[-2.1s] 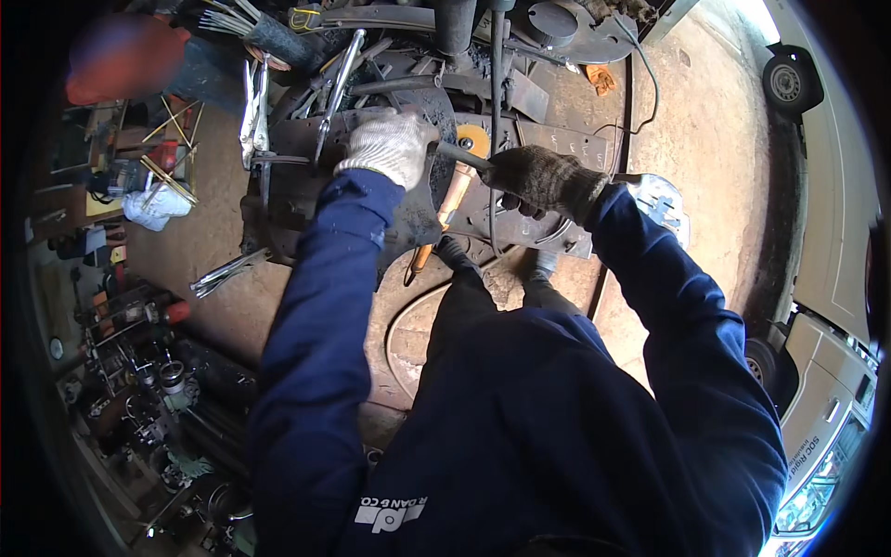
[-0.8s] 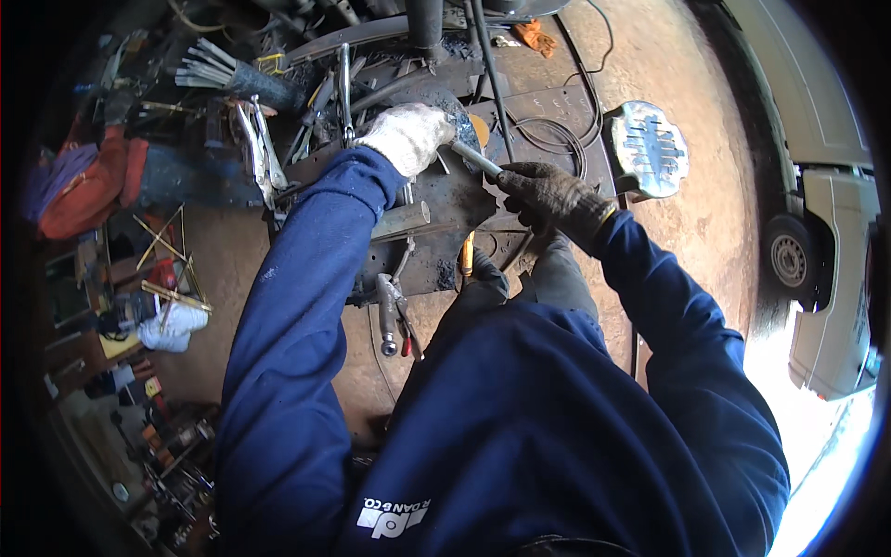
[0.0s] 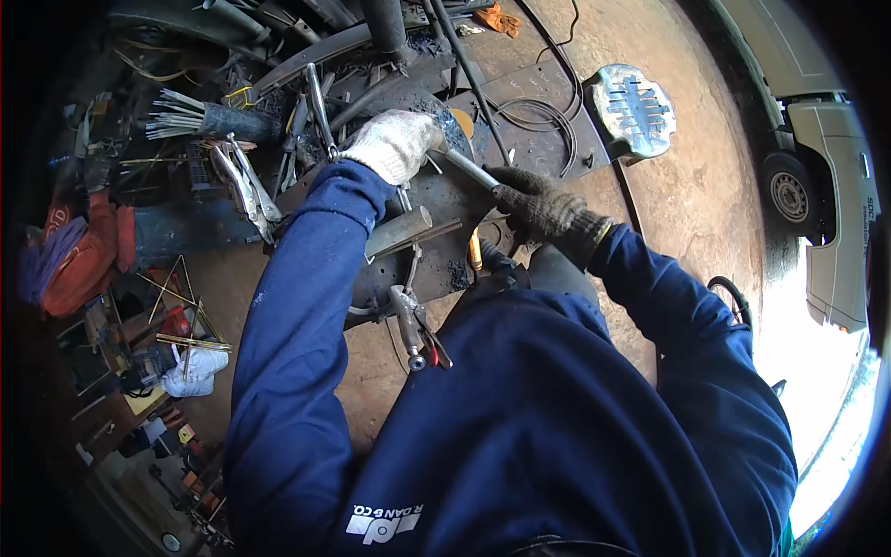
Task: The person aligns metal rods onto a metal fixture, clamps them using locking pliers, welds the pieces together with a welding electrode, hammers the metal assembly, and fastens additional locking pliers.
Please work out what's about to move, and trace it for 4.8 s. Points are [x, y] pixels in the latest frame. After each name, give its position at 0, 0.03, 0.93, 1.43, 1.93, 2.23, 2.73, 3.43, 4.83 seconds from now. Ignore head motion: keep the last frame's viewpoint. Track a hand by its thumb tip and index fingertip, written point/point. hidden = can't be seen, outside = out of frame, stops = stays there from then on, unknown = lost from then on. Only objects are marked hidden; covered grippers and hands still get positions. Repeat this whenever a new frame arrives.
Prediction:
short silver metal pipe: [482, 177] [480, 178] [482, 191] [470, 206] [472, 202] [475, 202] [473, 208] [465, 209] [455, 209]
thin curved metal rod: [434, 145] [434, 145] [437, 158] [438, 165] [437, 169] hidden hidden hidden hidden
left hand: [415, 150]/[429, 146] [416, 151]/[429, 147] [423, 150]/[438, 153] [427, 153]/[438, 156] [423, 161]/[434, 162] [428, 174]/[436, 163] [433, 167]/[439, 159] stops
right hand: [491, 189]/[488, 179] [489, 193]/[486, 181] [493, 211]/[487, 230] [477, 224]/[476, 223] [480, 223]/[477, 240] [485, 218]/[480, 235] [485, 222]/[478, 234] [470, 231]/[476, 227] [458, 238]/[476, 211]

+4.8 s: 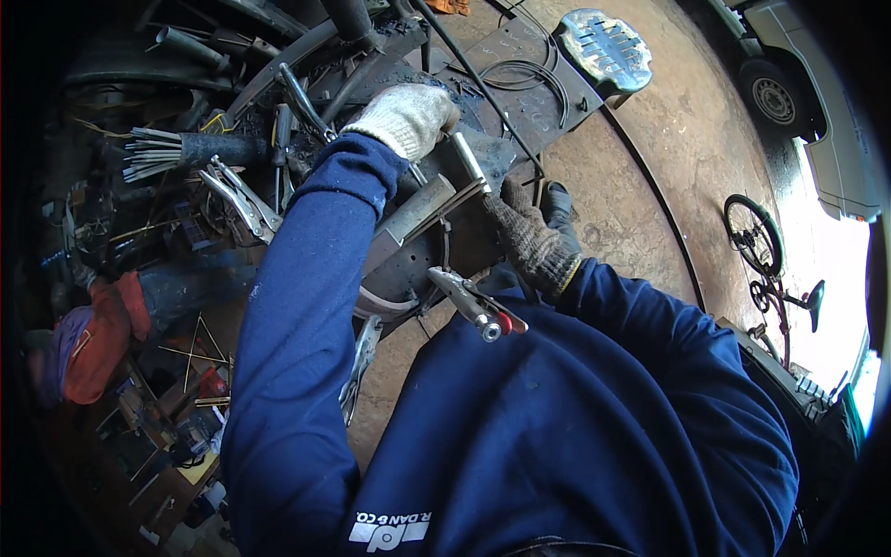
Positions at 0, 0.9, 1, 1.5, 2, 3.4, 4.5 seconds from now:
short silver metal pipe: [473, 168] [529, 185] [557, 196] [606, 137] [468, 103] [343, 109] [343, 109]
thin curved metal rod: hidden [449, 126] [449, 123] [412, 108] [340, 85] [365, 311] [365, 302]
left hand: [435, 135]/[442, 128] [421, 119]/[439, 110] [427, 111]/[441, 102] [440, 141]/[448, 136] [301, 40]/[279, 32] [287, 322]/[242, 284] [352, 319]/[376, 305]
right hand: [483, 201]/[491, 173] [559, 218]/[550, 214] [589, 228]/[576, 222] [630, 160]/[619, 158] [536, 116]/[510, 81] [536, 298]/[474, 235] [527, 364]/[529, 330]

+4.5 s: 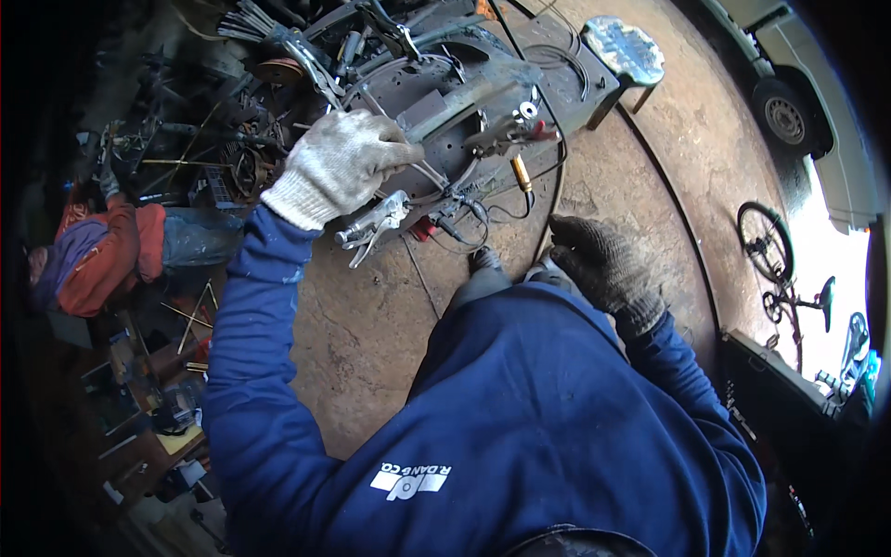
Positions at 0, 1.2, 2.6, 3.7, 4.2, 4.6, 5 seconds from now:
left hand: [388, 166]/[415, 150] [405, 160]/[434, 158] [414, 167]/[434, 158] [411, 161]/[434, 156] [414, 160]/[437, 157] stops
right hand: [554, 253]/[555, 221] [497, 230]/[527, 209] [451, 193]/[465, 179] [452, 197]/[461, 185] [489, 198]/[514, 178] [443, 190]/[457, 173] [452, 191]/[461, 178]

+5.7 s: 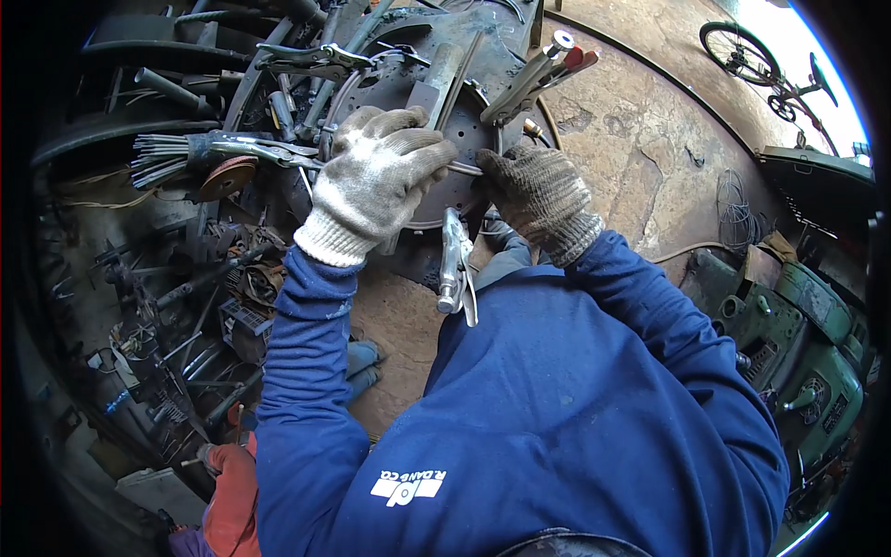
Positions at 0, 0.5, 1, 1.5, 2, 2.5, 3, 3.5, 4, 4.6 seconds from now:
thin curved metal rod: [406, 150] [408, 155] [410, 154] [403, 156] [407, 156] [411, 158] [410, 158] [410, 158] [421, 162] [409, 164]
right hand: [487, 182]/[492, 165] [493, 191]/[490, 158] [544, 196]/[545, 167] [494, 189]/[493, 164] [492, 193]/[496, 163] [588, 198]/[593, 178] [519, 193]/[519, 165] [530, 191]/[533, 167] [515, 199]/[516, 168] [487, 190]/[491, 171]

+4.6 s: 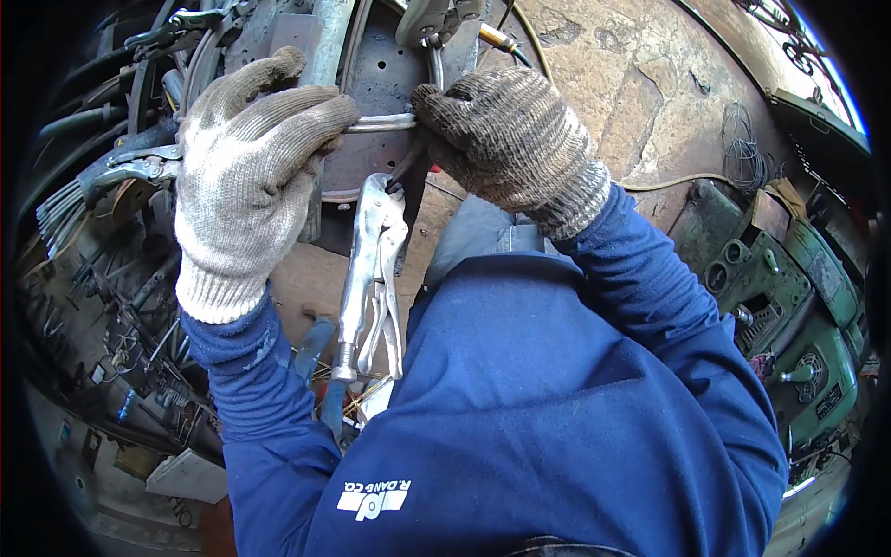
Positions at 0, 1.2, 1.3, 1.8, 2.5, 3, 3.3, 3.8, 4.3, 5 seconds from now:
thin curved metal rod: [306, 128] [306, 129] [304, 129] [310, 131] [306, 125] [312, 128] [293, 118] [315, 129] [326, 147] [302, 107]
left hand: [306, 143]/[342, 104] [310, 146]/[342, 106] [309, 145]/[342, 108] [308, 146]/[342, 108] [308, 141]/[351, 99] [311, 145]/[356, 103] [311, 142]/[344, 102] [357, 141]/[369, 121] [368, 146]/[384, 126] [341, 139]/[360, 112]
right hand: [430, 138]/[436, 108] [426, 136]/[433, 111] [427, 136]/[433, 112] [459, 134]/[467, 77] [564, 149]/[568, 126] [556, 149]/[560, 132] [577, 115]/[579, 99] unknown

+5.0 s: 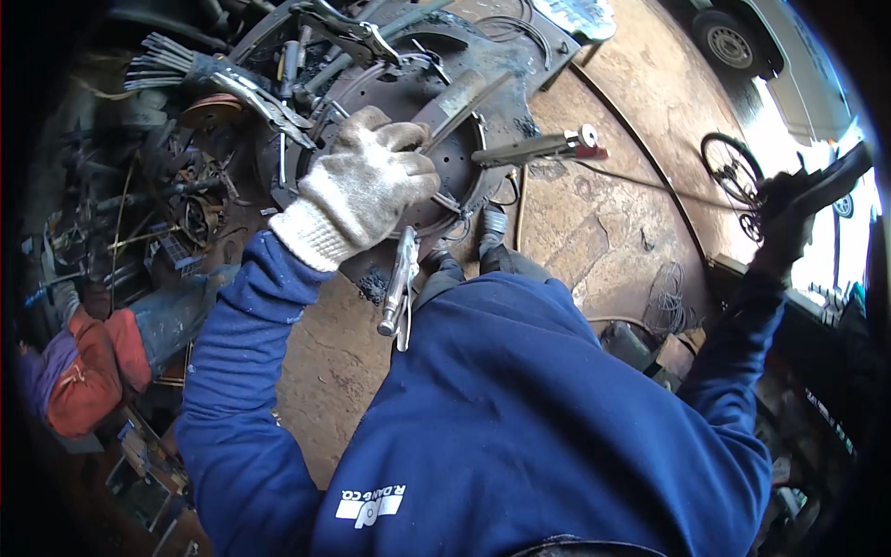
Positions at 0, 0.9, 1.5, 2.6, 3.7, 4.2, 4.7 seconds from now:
thin curved metal rod: [395, 157] [392, 166] [395, 169] hidden [395, 121] stops
welding electrode holder with electrode: [821, 188] [624, 281] [606, 266] hidden [549, 312] [536, 313] [537, 314]
left hand: [407, 193]/[429, 184] [385, 190]/[425, 176] [385, 192]/[429, 179] [389, 186]/[428, 176] [391, 142]/[425, 133] [391, 143]/[425, 134] [395, 144]/[426, 126]
right hand: [802, 202]/[771, 179] [596, 311]/[601, 280] [587, 299]/[594, 275] [594, 298]/[601, 265] [533, 320]/[552, 290] stops

